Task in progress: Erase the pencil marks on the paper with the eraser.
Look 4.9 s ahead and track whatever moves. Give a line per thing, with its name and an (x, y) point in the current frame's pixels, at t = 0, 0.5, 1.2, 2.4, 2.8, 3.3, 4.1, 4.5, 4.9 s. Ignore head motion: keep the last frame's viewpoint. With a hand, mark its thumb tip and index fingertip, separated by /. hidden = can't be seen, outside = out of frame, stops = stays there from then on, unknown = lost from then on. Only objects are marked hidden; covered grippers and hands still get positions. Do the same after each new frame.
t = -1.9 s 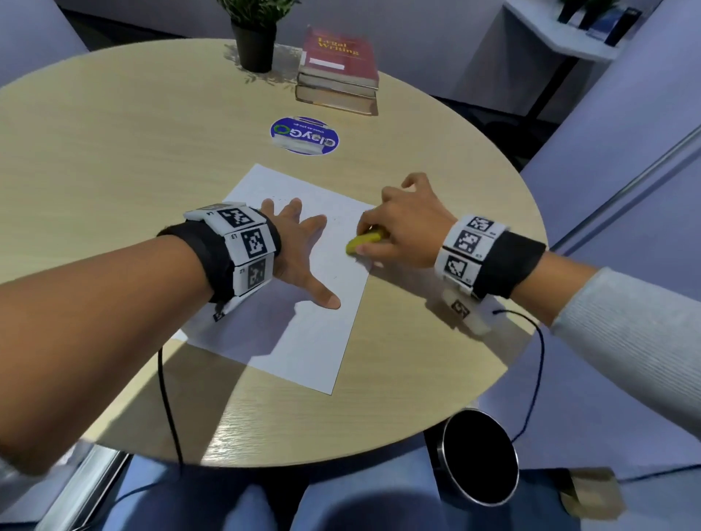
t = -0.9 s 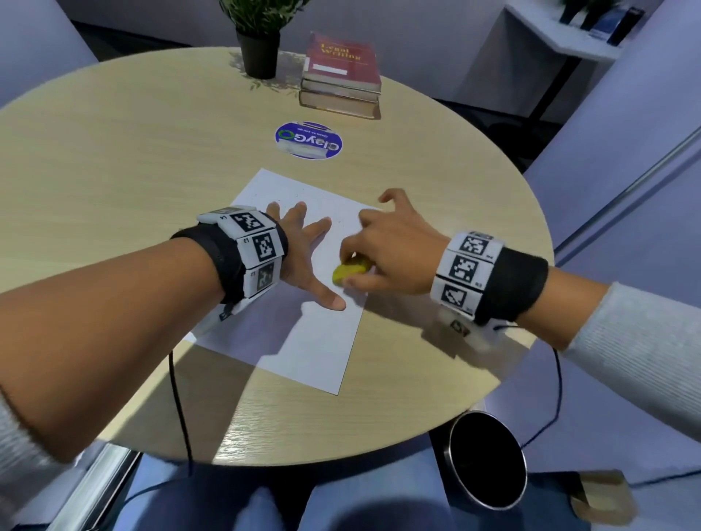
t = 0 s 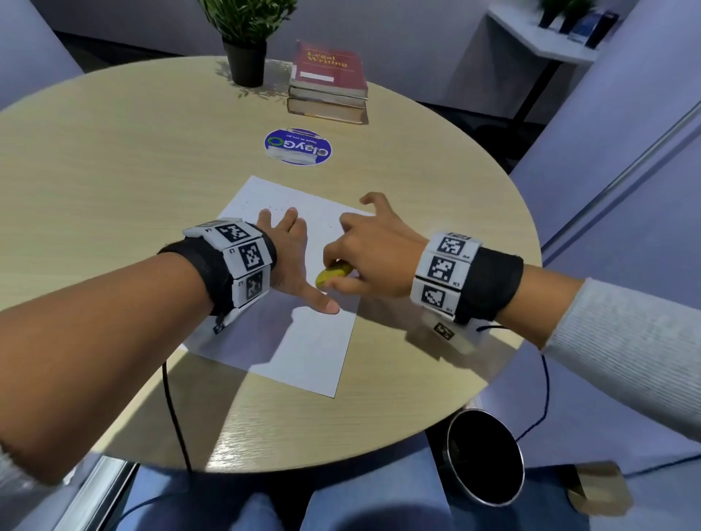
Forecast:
yellow eraser: (333, 274) (340, 259) (332, 258) (333, 238) (317, 270) (332, 236) (318, 254) (324, 230) (314, 251)
left hand: (341, 308)/(300, 219) (339, 308)/(299, 218) (318, 310)/(300, 235) (302, 300)/(299, 222) (306, 305)/(294, 220) (305, 306)/(274, 243) (304, 303)/(275, 243) (308, 309)/(279, 238) (309, 310)/(280, 238)
right hand: (328, 274)/(343, 267) (332, 261)/(348, 257) (321, 261)/(334, 252) (312, 246)/(332, 237) (307, 272)/(323, 260) (315, 243)/(333, 236) (302, 260)/(319, 252) (304, 239)/(323, 235) (302, 256)/(317, 248)

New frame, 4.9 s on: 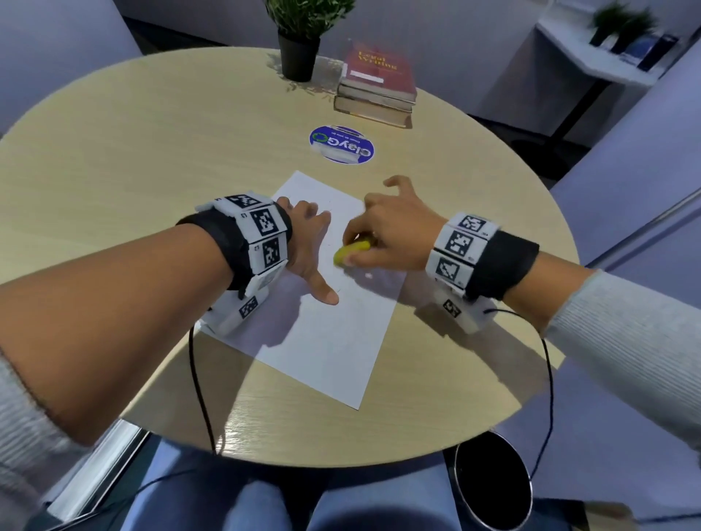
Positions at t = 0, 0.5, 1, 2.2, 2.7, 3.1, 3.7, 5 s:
yellow eraser: (353, 251) (359, 222) (342, 254) (338, 255) (395, 202) (375, 228) (362, 249) (344, 266)
white sheet of paper: (319, 280) (319, 280) (319, 280) (319, 280) (337, 304) stops
left hand: (345, 309)/(319, 233) (341, 307)/(320, 225) (339, 303)/(323, 225) (337, 299)/(319, 218) (380, 304)/(338, 225) (325, 312)/(324, 228) (322, 313)/(322, 227) (320, 316)/(311, 234)
right hand: (342, 254)/(355, 248) (341, 226)/(357, 226) (331, 261)/(343, 252) (326, 261)/(334, 251) (383, 198)/(384, 196) (362, 231)/(371, 222) (348, 256)/(363, 248) (333, 267)/(350, 259)

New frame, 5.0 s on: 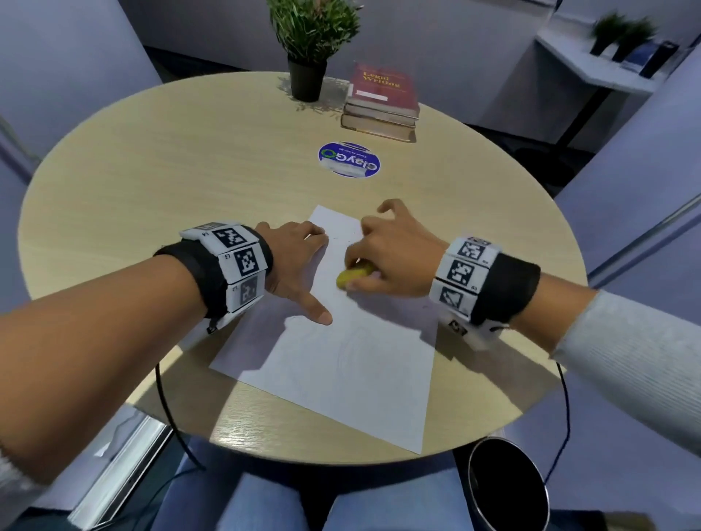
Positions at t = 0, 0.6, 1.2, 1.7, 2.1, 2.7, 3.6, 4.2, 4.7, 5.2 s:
yellow eraser: (354, 275) (349, 275) (341, 283) (357, 260) (344, 284) (352, 261) (346, 247) (353, 244) (353, 254) (340, 281)
white sheet of paper: (349, 315) (349, 315) (349, 315) (349, 315) (349, 315) (349, 315) (355, 317) (369, 310) stops
left hand: (333, 322)/(322, 244) (334, 320)/(324, 242) (334, 322)/(325, 240) (334, 319)/(325, 237) (333, 319)/(325, 235) (335, 317)/(321, 229) (343, 319)/(317, 243) (321, 310)/(321, 229) stops
right hand: (344, 276)/(359, 268) (339, 279)/(354, 265) (333, 286)/(347, 273) (340, 264)/(355, 255) (335, 286)/(348, 275) (338, 267)/(351, 258) (329, 254)/(344, 246) (340, 249)/(349, 242) (338, 263)/(351, 255) (331, 286)/(342, 275)

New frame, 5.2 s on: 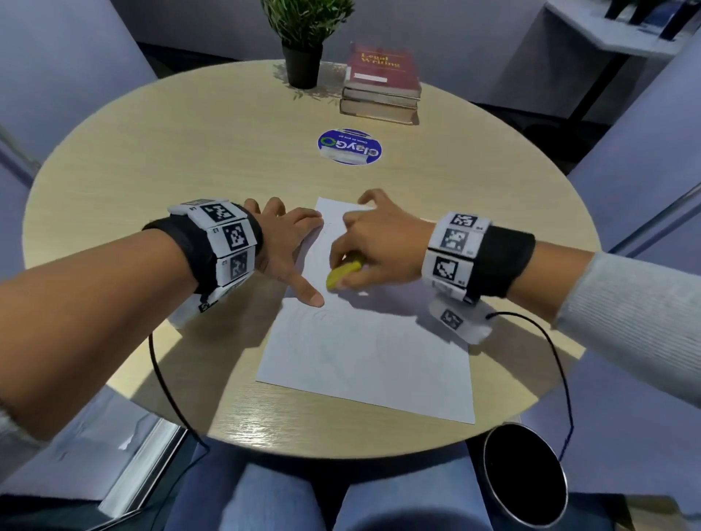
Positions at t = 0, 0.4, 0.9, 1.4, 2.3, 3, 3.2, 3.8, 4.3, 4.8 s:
yellow eraser: (344, 273) (356, 229) (341, 251) (342, 267) (332, 258) (330, 246) (328, 253) (324, 254) (404, 200) (388, 241)
white sheet of paper: (373, 301) (373, 301) (373, 301) (373, 301) (373, 301) (373, 301) (373, 301) (373, 301) (373, 301) (384, 289)
left hand: (325, 303)/(320, 220) (326, 302)/(321, 219) (323, 301)/(320, 220) (322, 303)/(320, 220) (321, 303)/(317, 221) (321, 302)/(321, 221) (320, 302)/(321, 221) (320, 304)/(322, 225) (328, 302)/(322, 209) (300, 358)/(321, 252)
right hand: (334, 278)/(346, 266) (340, 239)/(354, 232) (329, 257)/(342, 249) (332, 270)/(341, 260) (324, 262)/(334, 255) (318, 250)/(331, 242) (317, 254)/(331, 246) (316, 255)/(325, 247) (396, 193)/(397, 192) (385, 242)/(386, 237)

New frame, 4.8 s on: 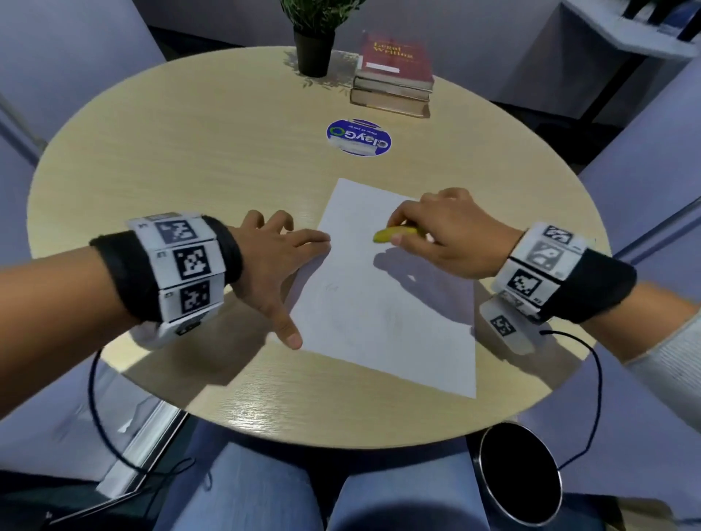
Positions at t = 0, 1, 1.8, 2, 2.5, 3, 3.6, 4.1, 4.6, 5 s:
yellow eraser: (395, 233) (341, 256) (342, 262) (338, 267) (352, 268) (355, 260) (354, 272) (385, 236) (347, 281) (378, 234)
white sheet of paper: (390, 281) (398, 271) (398, 271) (398, 271) (398, 271) (398, 271) (398, 271) (398, 271) (394, 276) (393, 267)
left hand: (303, 347)/(327, 242) (311, 332)/(345, 229) (309, 333)/(344, 226) (309, 333)/(344, 227) (311, 333)/(341, 224) (311, 333)/(341, 224) (312, 333)/(340, 222) (314, 330)/(340, 224) (321, 328)/(351, 228) (325, 319)/(349, 225)
right hand: (393, 234)/(393, 229) (342, 252)/(354, 247) (341, 261)/(356, 252) (340, 262)/(355, 257) (350, 264)/(366, 254) (350, 259)/(365, 250) (352, 274)/(367, 265) (377, 238)/(391, 234) (349, 278)/(367, 271) (369, 234)/(383, 222)

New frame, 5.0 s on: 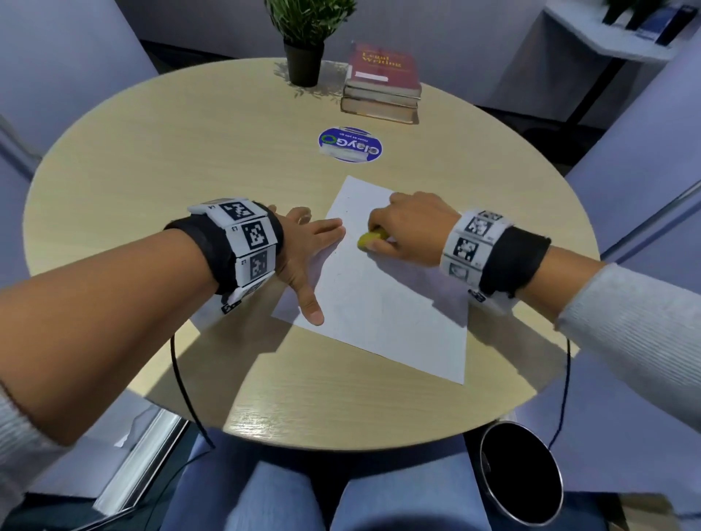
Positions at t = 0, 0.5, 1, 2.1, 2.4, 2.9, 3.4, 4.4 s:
yellow eraser: (371, 238) (361, 244) (352, 258) (371, 245) (371, 250) (378, 245) (373, 242) (365, 275)
left hand: (321, 323)/(342, 230) (317, 316)/(343, 222) (317, 317)/(342, 221) (319, 317)/(342, 221) (320, 318)/(342, 222) (348, 308)/(343, 223) stops
right hand: (362, 238)/(376, 226) (352, 239)/(365, 227) (342, 254)/(358, 241) (357, 243)/(370, 229) (360, 246)/(371, 234) (369, 239)/(379, 228) (358, 239)/(370, 229) (353, 282)/(366, 270)

